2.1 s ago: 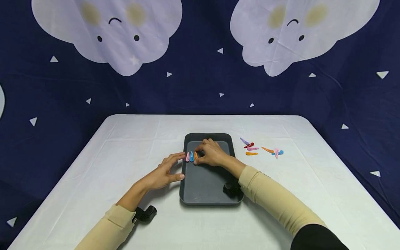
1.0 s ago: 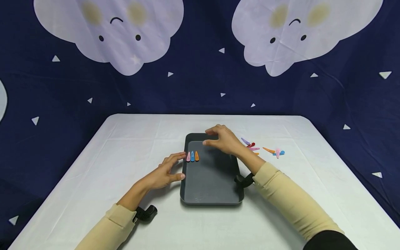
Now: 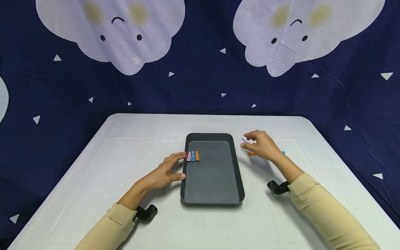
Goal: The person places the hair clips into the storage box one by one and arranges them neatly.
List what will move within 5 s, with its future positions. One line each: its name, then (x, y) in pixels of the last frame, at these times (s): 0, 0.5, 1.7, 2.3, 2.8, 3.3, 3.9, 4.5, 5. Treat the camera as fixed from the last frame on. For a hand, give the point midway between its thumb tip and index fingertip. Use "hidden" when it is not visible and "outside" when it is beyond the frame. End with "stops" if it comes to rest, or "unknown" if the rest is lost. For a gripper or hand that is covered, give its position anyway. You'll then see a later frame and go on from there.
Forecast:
bright pink hair clip: (254, 149) (254, 149) (252, 149) (253, 148) (252, 148) (250, 143) (235, 140) (216, 139) (207, 140)
right hand: (244, 140) (256, 146) (255, 149) (253, 150) (253, 149) (250, 143) (235, 139) (216, 138) (207, 140)

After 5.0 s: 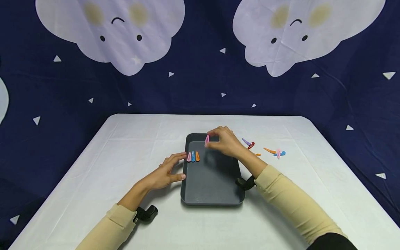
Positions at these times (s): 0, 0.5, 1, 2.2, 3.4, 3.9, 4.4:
bright pink hair clip: (207, 140) (203, 146) (201, 152) (202, 157) stops
right hand: (207, 140) (202, 146) (201, 152) (201, 157) (200, 157) (200, 153) (203, 142)

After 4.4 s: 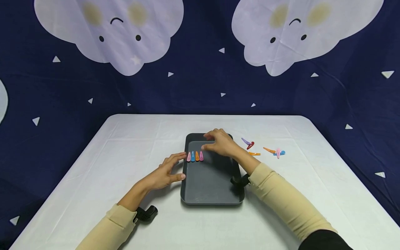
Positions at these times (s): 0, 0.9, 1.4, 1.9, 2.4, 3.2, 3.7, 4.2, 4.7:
orange hair clip: (254, 154) hidden hidden (253, 154) (255, 154) (256, 154) (256, 154) (255, 151) (249, 146)
right hand: (203, 142) (238, 138) (249, 148) (255, 154) (254, 153) (256, 154) (255, 154) (254, 151) (248, 146)

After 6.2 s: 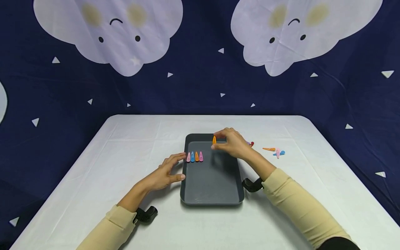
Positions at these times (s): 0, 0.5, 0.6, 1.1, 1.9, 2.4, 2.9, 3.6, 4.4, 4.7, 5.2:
orange hair clip: (214, 141) (210, 145) (209, 146) (206, 150) (205, 156) stops
right hand: (213, 141) (208, 145) (208, 146) (205, 150) (204, 155) (204, 157) (204, 157) (203, 157) (205, 148) (210, 142) (229, 133)

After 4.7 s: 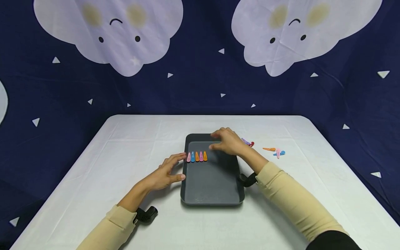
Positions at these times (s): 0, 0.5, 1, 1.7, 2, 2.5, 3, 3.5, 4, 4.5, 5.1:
lavender hair clip: (246, 142) (246, 142) (246, 142) (246, 142) (246, 142) (246, 142) (246, 141) (245, 140) (246, 140) (241, 136) (230, 137)
right hand: (211, 142) (229, 133) (242, 133) (251, 137) (254, 138) (251, 140) (247, 141) (246, 141) (246, 140) (241, 136) (229, 137)

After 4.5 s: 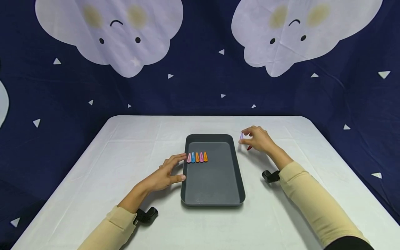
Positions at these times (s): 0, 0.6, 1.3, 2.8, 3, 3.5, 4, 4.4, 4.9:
lavender hair clip: (241, 137) (230, 138) (217, 146) (210, 156) stops
right hand: (241, 137) (229, 138) (216, 146) (209, 157) (209, 157) (209, 158) (209, 158) stops

